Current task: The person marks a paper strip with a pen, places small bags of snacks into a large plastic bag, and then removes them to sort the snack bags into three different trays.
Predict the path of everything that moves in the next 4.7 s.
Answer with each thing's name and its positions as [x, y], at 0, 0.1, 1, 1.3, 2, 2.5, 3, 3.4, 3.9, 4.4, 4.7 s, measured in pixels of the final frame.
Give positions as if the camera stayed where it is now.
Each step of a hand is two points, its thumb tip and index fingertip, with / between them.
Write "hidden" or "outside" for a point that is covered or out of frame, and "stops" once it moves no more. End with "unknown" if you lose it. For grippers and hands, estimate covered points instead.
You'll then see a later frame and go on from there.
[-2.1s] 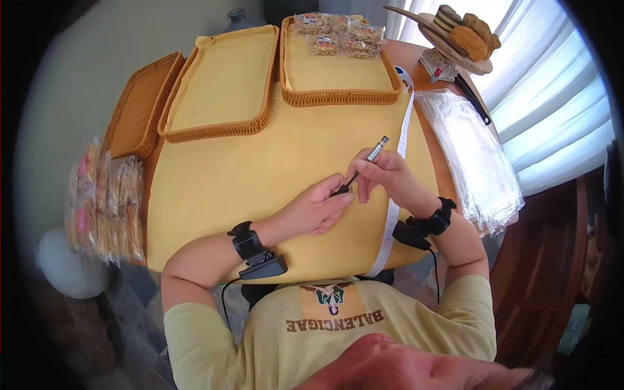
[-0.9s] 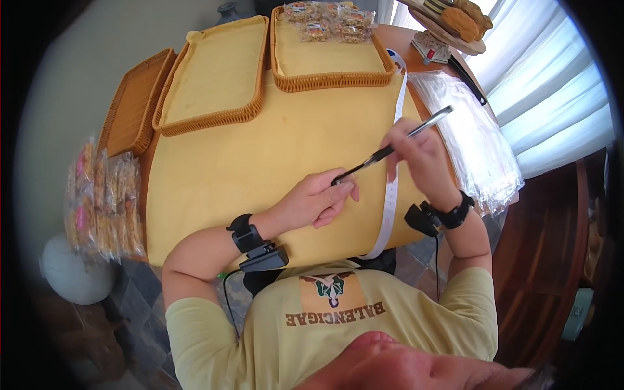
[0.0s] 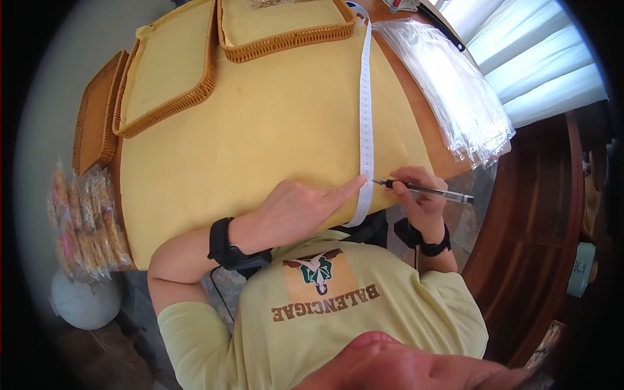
clear pen with black grip: [422, 190] [419, 191] [410, 180] [412, 178] [407, 176] [408, 174] [409, 173] [413, 165] stops
left hand: [331, 209]/[361, 181] [323, 212]/[359, 189] [334, 212]/[343, 205] stops
right hand: [393, 182]/[399, 178] [388, 182]/[389, 175] [372, 172]/[376, 166] [374, 170]/[379, 166] [372, 168]/[378, 165] [372, 168]/[379, 164] [373, 170]/[379, 168] [376, 158]/[380, 158] stops

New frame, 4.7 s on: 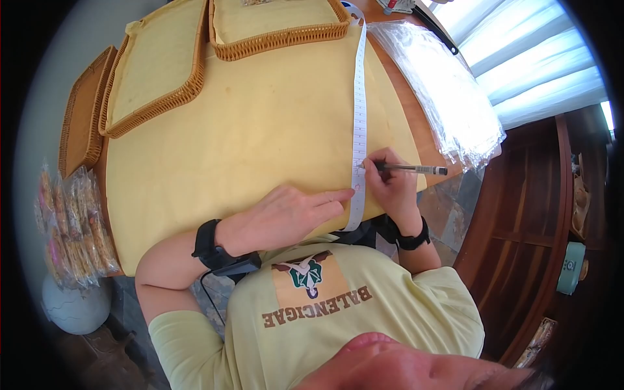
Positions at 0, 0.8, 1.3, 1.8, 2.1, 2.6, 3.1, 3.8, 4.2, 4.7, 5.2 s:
clear pen with black grip: [403, 168] [403, 163] [400, 159] [401, 161] [402, 162] [416, 158] [405, 149] [402, 151] [402, 151] [410, 151] [403, 144]

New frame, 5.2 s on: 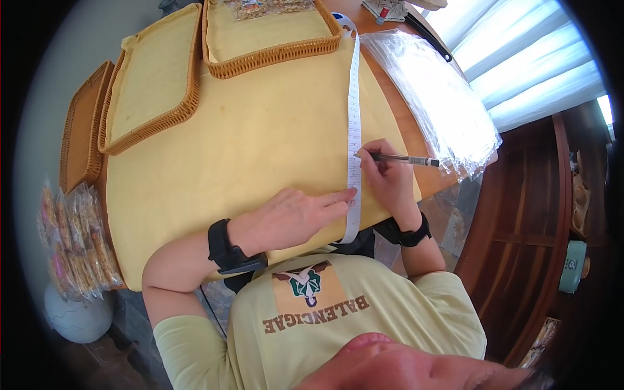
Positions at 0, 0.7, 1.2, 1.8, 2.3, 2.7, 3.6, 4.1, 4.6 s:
left hand: [325, 214]/[335, 210] [324, 215]/[335, 209] [324, 214]/[333, 210] [320, 204]/[347, 185] [320, 211]/[350, 191] [318, 220]/[348, 205] [320, 220]/[348, 208] unknown

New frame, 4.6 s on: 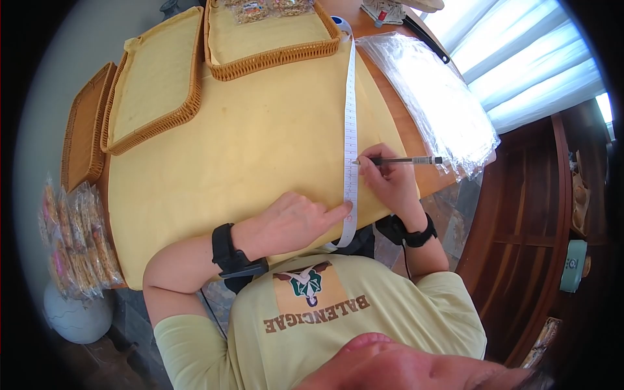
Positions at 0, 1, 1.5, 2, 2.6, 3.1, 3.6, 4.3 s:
clear pen with black grip: [397, 161] [390, 158] [392, 157] [393, 157] [396, 155] [394, 151] [391, 150] hidden

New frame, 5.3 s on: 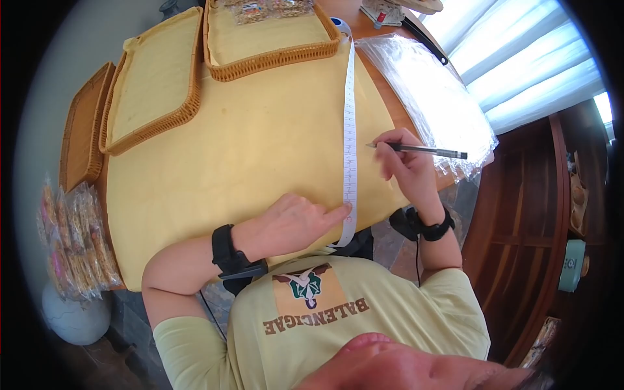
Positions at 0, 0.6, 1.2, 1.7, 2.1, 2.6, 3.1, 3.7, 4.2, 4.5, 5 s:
clear pen with black grip: [416, 149] [390, 134] [387, 133] [387, 132] [389, 133] [389, 136] [389, 134] [388, 136] [409, 134] [416, 127] [391, 123]
right hand: [377, 148]/[376, 145] [358, 142]/[359, 141] [356, 142]/[358, 140] [357, 143]/[358, 141] [358, 141]/[359, 141] [358, 144]/[359, 143] [358, 143]/[360, 140] [357, 144]/[359, 143] [372, 140]/[373, 139] [380, 130]/[375, 132] [360, 136]/[359, 134]

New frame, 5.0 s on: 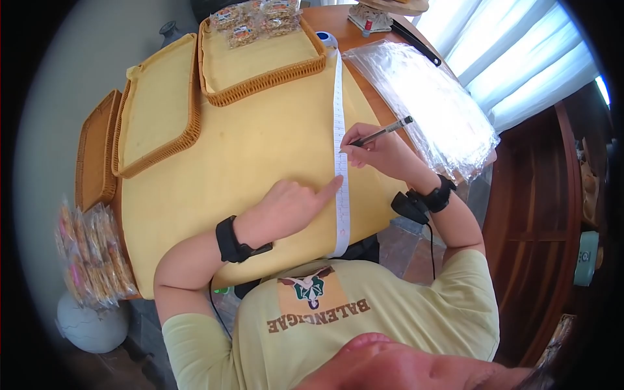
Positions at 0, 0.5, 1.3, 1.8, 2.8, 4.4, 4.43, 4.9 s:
right hand: [348, 150]/[347, 148] [346, 153]/[349, 150] [345, 154]/[348, 151] [346, 154]/[349, 151] [343, 144]/[345, 143] [342, 138]/[345, 137] stops

